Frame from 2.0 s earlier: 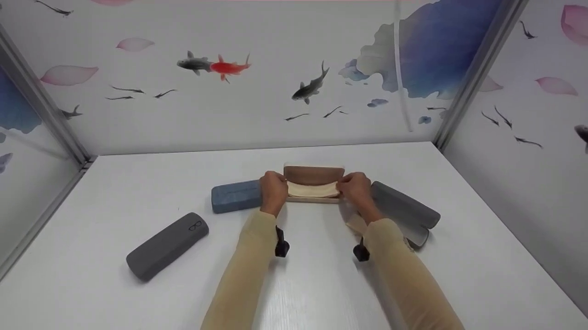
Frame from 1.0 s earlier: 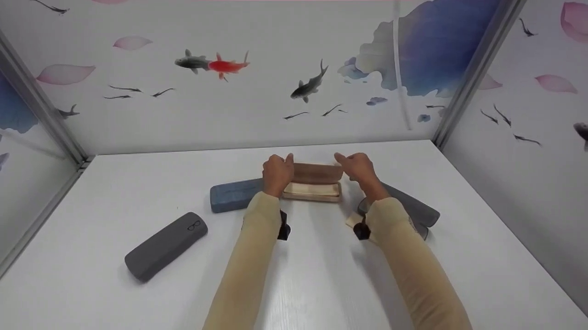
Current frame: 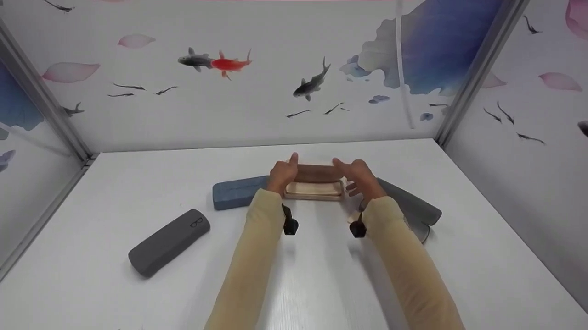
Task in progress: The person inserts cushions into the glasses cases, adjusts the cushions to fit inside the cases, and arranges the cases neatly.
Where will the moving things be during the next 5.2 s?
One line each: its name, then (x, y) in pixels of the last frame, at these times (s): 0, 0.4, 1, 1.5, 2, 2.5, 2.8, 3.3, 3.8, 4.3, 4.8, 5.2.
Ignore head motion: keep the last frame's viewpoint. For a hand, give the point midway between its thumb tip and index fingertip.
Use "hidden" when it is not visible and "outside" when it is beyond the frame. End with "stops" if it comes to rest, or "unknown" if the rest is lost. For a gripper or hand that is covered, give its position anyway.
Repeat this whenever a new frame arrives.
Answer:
left hand: (297, 161) (294, 164) (294, 168) (298, 177) (297, 181) (297, 184) (298, 187) (300, 189) (300, 185) (297, 185) (303, 173) (331, 184)
right hand: (346, 165) (344, 167) (345, 172) (344, 176) (342, 182) (342, 188) (341, 188) (343, 187) (342, 188) (342, 190) (347, 189) (362, 198)

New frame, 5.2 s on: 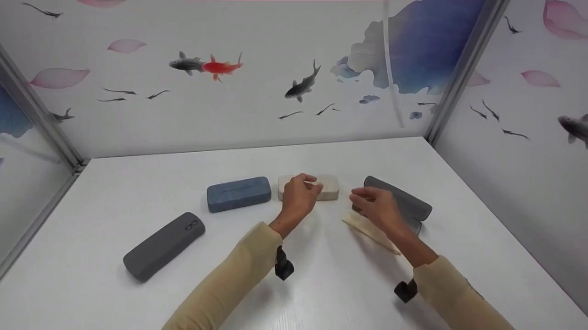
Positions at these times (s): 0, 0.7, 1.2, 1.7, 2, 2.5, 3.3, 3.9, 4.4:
cream cloth cushion: (371, 231) (371, 231) (371, 231) (380, 229) (379, 232) (383, 228) (384, 214) (389, 212) (389, 213)
left hand: (324, 183) (350, 210) (350, 212) (349, 217) (350, 217) (355, 211) (359, 203) stops
right hand: (355, 196) (388, 221) (400, 237) (401, 245) (403, 248) (408, 240) (414, 222) (420, 221) (421, 221)

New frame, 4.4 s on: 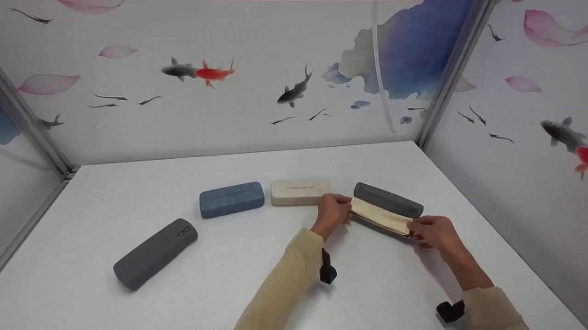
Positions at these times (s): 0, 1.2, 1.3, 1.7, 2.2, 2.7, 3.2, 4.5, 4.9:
gray glasses case: (386, 206) (386, 206) (386, 206) (385, 211) (385, 212) (384, 212) (383, 212) (381, 215) (379, 216)
left hand: (355, 204) (361, 178) (364, 179) (364, 187) (363, 189) (362, 191) (366, 177) (362, 195) (364, 202)
right hand: (412, 224) (427, 199) (427, 200) (420, 206) (420, 207) (419, 209) (417, 210) (412, 213) (411, 216)

